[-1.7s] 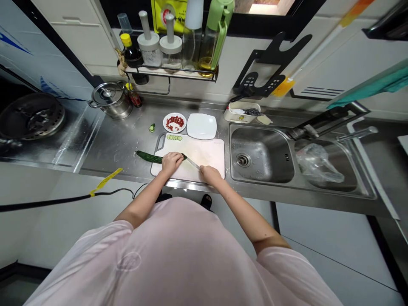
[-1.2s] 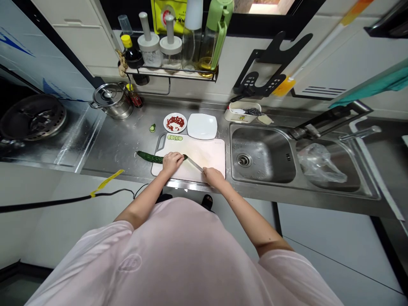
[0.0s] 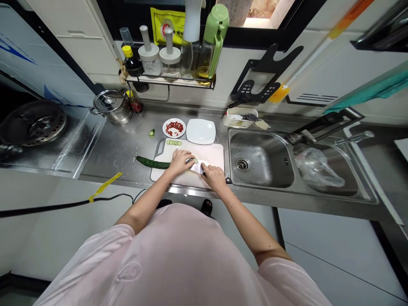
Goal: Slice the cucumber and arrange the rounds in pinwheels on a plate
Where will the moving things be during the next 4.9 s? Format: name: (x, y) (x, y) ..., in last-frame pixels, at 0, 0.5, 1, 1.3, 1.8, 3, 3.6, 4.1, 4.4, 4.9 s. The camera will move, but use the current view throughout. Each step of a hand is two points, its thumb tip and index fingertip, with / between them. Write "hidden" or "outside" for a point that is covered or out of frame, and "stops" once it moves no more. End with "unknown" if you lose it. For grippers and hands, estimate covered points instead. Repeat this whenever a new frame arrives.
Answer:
kitchen knife: (202, 169) (203, 171) (204, 170) (206, 170) (207, 170) (207, 168) (203, 167) (198, 169) (193, 167) (192, 167)
thin cucumber round: (196, 161) (197, 161) (188, 152) (180, 146) stops
left hand: (195, 162)/(195, 159) (196, 163)/(196, 159) (187, 152)/(186, 151) (180, 148)/(179, 145) (181, 144)/(180, 142) (180, 151)/(180, 149) (181, 161)/(180, 160) (181, 163)/(182, 162) stops
right hand: (201, 175)/(203, 164) (203, 175)/(204, 165) (207, 176)/(208, 171) (209, 175)/(211, 172) (209, 175)/(211, 171) (210, 174)/(211, 172) (206, 173)/(207, 174) (201, 172)/(203, 173) (197, 172)/(199, 173) (196, 171)/(197, 172)

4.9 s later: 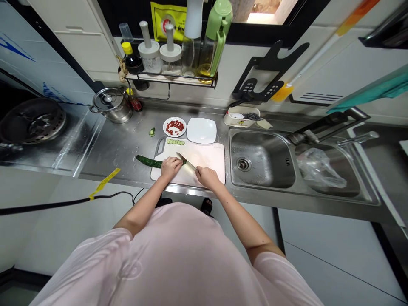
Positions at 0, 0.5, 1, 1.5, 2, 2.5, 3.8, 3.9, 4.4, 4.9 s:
kitchen knife: (193, 167) (195, 169) (194, 168) (192, 166) (190, 165) (185, 160) (186, 161) (186, 161) (191, 166) (190, 165)
right hand: (196, 171)/(198, 172) (200, 173)/(201, 174) (199, 172)/(200, 173) (196, 170)/(197, 171) (194, 168)/(194, 169) (188, 164)/(189, 165) (190, 165)/(190, 166) (189, 165)/(189, 165) (195, 171)/(196, 171) (195, 170)/(195, 171)

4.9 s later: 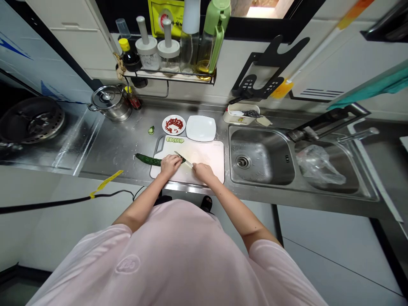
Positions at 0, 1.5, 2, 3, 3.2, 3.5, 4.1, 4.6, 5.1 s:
kitchen knife: (189, 163) (199, 173) (190, 164) (199, 174) (202, 176) (202, 176) (211, 168) (214, 168) (215, 169)
right hand: (194, 168)/(194, 169) (204, 179)/(204, 180) (195, 169)/(194, 169) (204, 180)/(204, 180) (205, 181)/(206, 181) (206, 181)/(207, 182) (212, 177)/(213, 170) (214, 176)/(217, 167) (216, 175)/(216, 169)

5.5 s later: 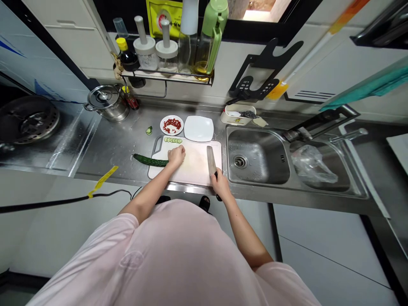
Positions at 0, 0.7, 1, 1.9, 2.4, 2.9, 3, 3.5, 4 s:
kitchen knife: (212, 168) (213, 168) (213, 168) (213, 169) (213, 168) (213, 169) (212, 168) (209, 166) (200, 167)
thin cucumber round: (183, 150) (182, 140) stops
left hand: (183, 153)/(184, 152) (180, 142)/(182, 139) (180, 141)/(182, 138) (180, 141)/(181, 139) (180, 150)/(180, 148) (179, 161)/(178, 159) stops
right hand: (214, 175)/(214, 168) (213, 174)/(214, 168) (213, 174)/(214, 167) (213, 174)/(214, 168) (213, 175)/(214, 168) (213, 175)/(215, 175) (213, 174)/(214, 176) (210, 174)/(211, 173) (203, 173)/(203, 172)

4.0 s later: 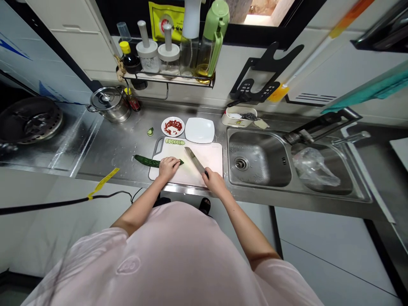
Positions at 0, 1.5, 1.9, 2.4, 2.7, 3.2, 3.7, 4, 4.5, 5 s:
kitchen knife: (201, 168) (197, 171) (197, 170) (193, 168) (191, 167) (185, 162) (189, 165) (193, 169) (186, 163) (187, 164)
right hand: (204, 174)/(204, 173) (203, 177)/(203, 176) (203, 177)/(203, 176) (200, 174)/(199, 173) (198, 172)/(197, 171) (191, 167)/(190, 166) (195, 171)/(194, 170) (200, 175)/(199, 174) (192, 168)/(191, 167) (193, 170)/(192, 168)

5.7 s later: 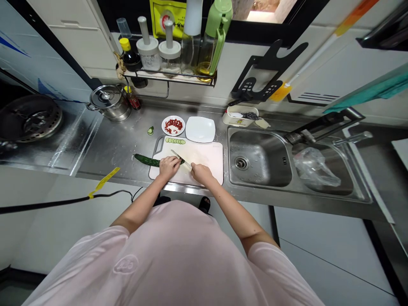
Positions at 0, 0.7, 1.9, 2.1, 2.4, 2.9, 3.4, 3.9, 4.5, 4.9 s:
kitchen knife: (188, 164) (191, 167) (189, 165) (186, 162) (184, 160) (184, 160) (194, 171) (193, 170) (186, 163) (199, 176)
right hand: (194, 170)/(193, 169) (197, 173)/(196, 172) (194, 171)/(193, 169) (192, 169)/(191, 167) (190, 167)/(188, 165) (189, 166)/(187, 164) (200, 177)/(199, 176) (200, 177)/(198, 175) (193, 170)/(191, 169) (205, 183)/(204, 182)

